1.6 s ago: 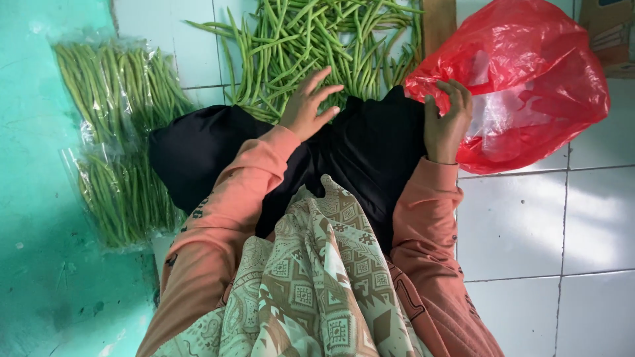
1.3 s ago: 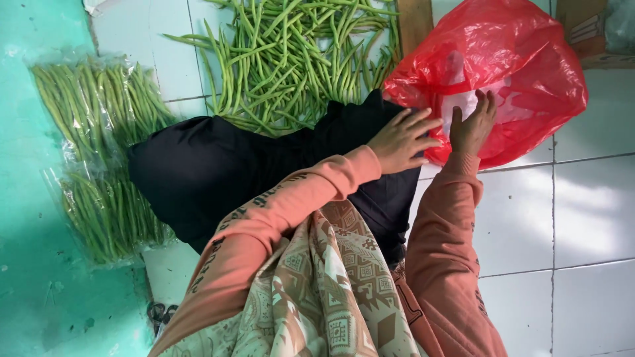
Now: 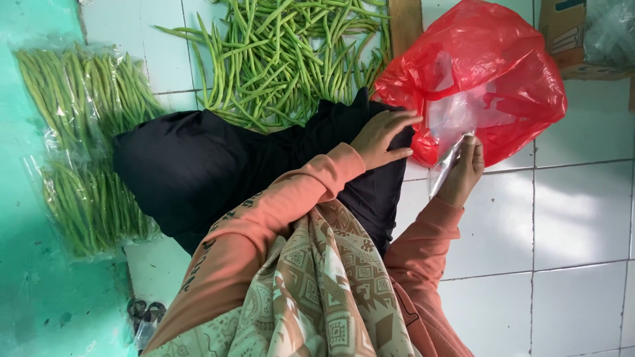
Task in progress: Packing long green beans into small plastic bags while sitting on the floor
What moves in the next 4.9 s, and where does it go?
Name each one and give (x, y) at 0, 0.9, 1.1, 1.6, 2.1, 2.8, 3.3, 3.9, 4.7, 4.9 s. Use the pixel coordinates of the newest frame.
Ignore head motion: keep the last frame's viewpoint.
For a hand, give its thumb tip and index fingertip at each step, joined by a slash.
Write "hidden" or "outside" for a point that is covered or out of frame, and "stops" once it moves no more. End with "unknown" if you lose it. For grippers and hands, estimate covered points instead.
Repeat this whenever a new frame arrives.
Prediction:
small clear plastic bag: (449, 159) (294, 116) (291, 105) (244, 88) (196, 38) (224, 63) (229, 70) (230, 67) (211, 53) (212, 55)
long green bean: hidden hidden hidden hidden hidden (317, 33) (288, 57) (242, 55) hidden hidden
left hand: (416, 151)/(424, 118) (247, 104)/(245, 100) (240, 111)/(235, 101) (234, 81)/(235, 80) (190, 55)/(189, 49) (208, 67)/(204, 62) (217, 75)/(213, 69) (217, 73)/(217, 66) (198, 63)/(199, 54) (199, 63)/(200, 55)
right hand: (471, 138)/(464, 140) (337, 130)/(344, 127) (335, 95)/(345, 95) (269, 61)/(268, 58) (311, 92)/(319, 88) (361, 54)/(358, 54) (323, 65)/(328, 62) (253, 45)/(255, 39) (274, 52)/(271, 53) (309, 29)/(305, 31)

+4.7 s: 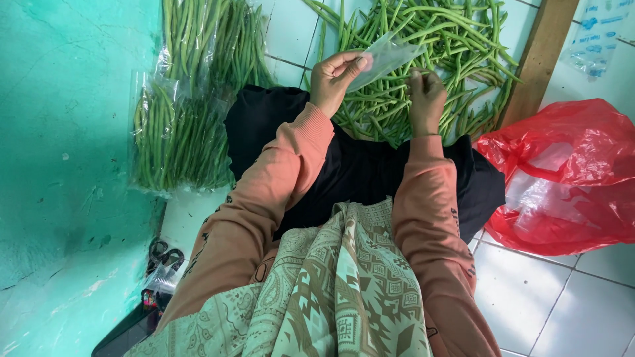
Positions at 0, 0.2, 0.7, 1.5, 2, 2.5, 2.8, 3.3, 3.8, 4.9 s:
small clear plastic bag: (382, 60) (383, 62) (385, 72) (389, 67) (390, 64) (389, 65) (389, 70) (389, 77) (386, 65) (383, 63)
long green bean: hidden (444, 75) (481, 77) (407, 67) hidden hidden hidden hidden hidden hidden
long green bean: hidden hidden hidden hidden hidden (456, 90) (508, 83) (432, 73) hidden hidden
left hand: (365, 63)/(368, 54) (367, 64)/(369, 56) (370, 71)/(371, 62) (369, 70)/(371, 61) (369, 68)/(370, 59) (369, 68)/(371, 59) (371, 70)/(373, 61) (374, 76)/(374, 66) (366, 68)/(368, 59) (363, 64)/(365, 55)
right hand: (416, 73)/(410, 72) (481, 76)/(472, 74) (549, 89)/(527, 85) (439, 71)/(437, 65) (412, 96)/(416, 102) (501, 81)/(499, 85) (578, 83)/(572, 90) (464, 59)/(468, 59) (450, 58)/(449, 55) (511, 112)/(507, 109)

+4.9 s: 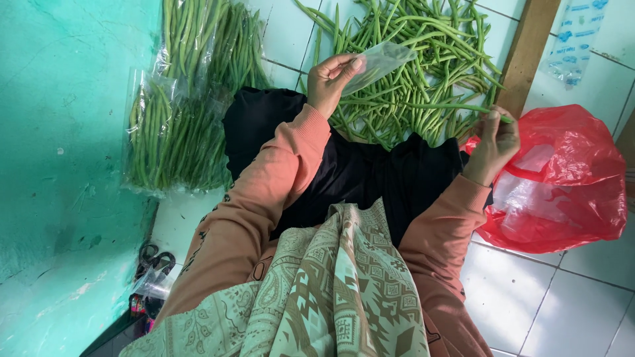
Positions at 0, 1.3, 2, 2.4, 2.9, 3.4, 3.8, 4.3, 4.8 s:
small clear plastic bag: (378, 64) (379, 79) (386, 124) (383, 105) (385, 95) (383, 84) (385, 86) (380, 82) (378, 63)
long green bean: (458, 106) (445, 70) (432, 112) (422, 87) (468, 101) (484, 102) (431, 98) hidden hidden
left hand: (359, 64)/(361, 56) (366, 75)/(367, 66) (389, 109)/(389, 109) (380, 88)/(384, 87) (377, 88)/(378, 83) (372, 81)/(372, 74) (375, 82)/(375, 76) (370, 78)/(372, 72) (360, 65)/(360, 58)
right hand: (496, 112)/(493, 110) (500, 74)/(483, 67) (395, 103)/(399, 91) (439, 104)/(449, 99) (515, 116)/(511, 112) (542, 127)/(532, 123) (469, 104)/(455, 100) (390, 79)/(397, 76) (362, 104)/(359, 91)

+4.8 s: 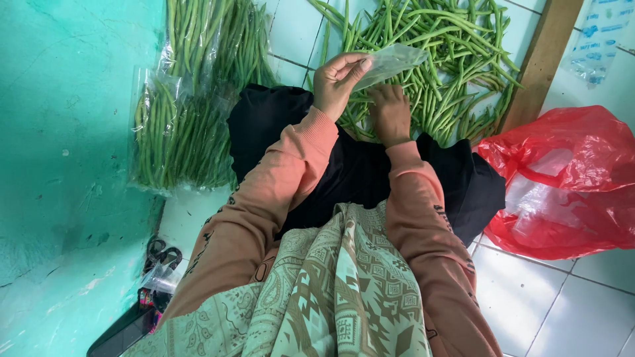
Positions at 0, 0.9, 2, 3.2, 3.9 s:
small clear plastic bag: (389, 63) (390, 72) (391, 101) (390, 98) (397, 88)
long green bean: hidden hidden hidden (435, 79) (413, 82)
left hand: (369, 65)/(370, 57) (373, 70)/(375, 63) (389, 88)/(395, 87) (383, 87)/(388, 81) (385, 84)/(387, 77)
right hand: (371, 103)/(368, 90) (470, 99)/(476, 86) (420, 103)/(425, 105) (464, 71)/(468, 66) (440, 71)/(443, 70)

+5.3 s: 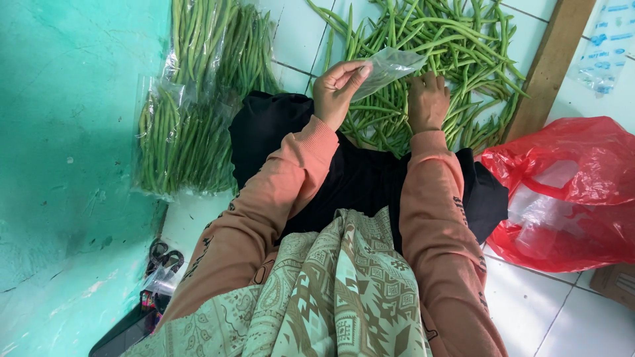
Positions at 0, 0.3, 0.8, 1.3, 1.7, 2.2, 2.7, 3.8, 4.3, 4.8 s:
small clear plastic bag: (385, 69) (387, 70) (383, 73) (385, 81) (393, 92) (377, 99) (375, 109) (491, 157) (436, 168) (431, 169)
long green bean: hidden hidden (450, 123) (460, 102) (429, 102) hidden hidden hidden hidden hidden
left hand: (367, 72)/(368, 65) (368, 72)/(369, 64) (366, 76)/(367, 68) (370, 81)/(370, 73) (380, 90)/(381, 83) (378, 87)/(380, 80) (362, 86)/(366, 83) (433, 204)/(422, 144) (418, 194)/(420, 194) (425, 201)/(424, 172)
right hand: (414, 85)/(413, 80) (462, 70)/(462, 62) (446, 134)/(444, 129) (488, 127)/(492, 115) (462, 101)/(456, 99) (394, 98)/(377, 86) (365, 156)/(405, 101) (455, 208)/(479, 193) (451, 212)/(469, 192) (449, 204)/(449, 200)

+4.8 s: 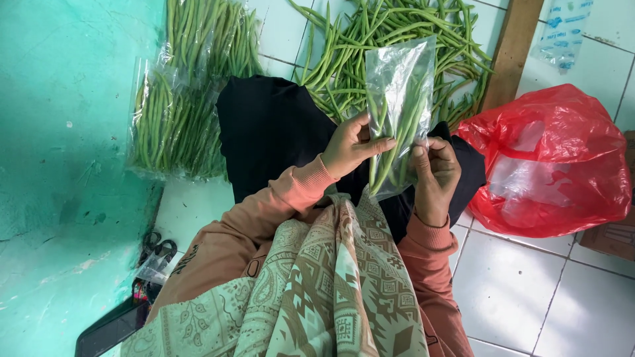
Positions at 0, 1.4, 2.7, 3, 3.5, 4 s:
small clear plastic bag: (399, 114) (384, 135) (314, 28) (314, 28) (336, 27) (374, 50)
long green bean: hidden hidden hidden hidden (423, 38) outside
left hand: (396, 143)/(393, 119) (390, 164)/(390, 152) (325, 30)/(322, 25) (324, 28)/(321, 24) (344, 47)/(343, 33) (362, 76)/(357, 74)
right hand: (419, 145)/(419, 143) (398, 128)/(401, 130) (356, 65)/(352, 44) (362, 70)/(361, 64) (417, 55)/(416, 51) outside

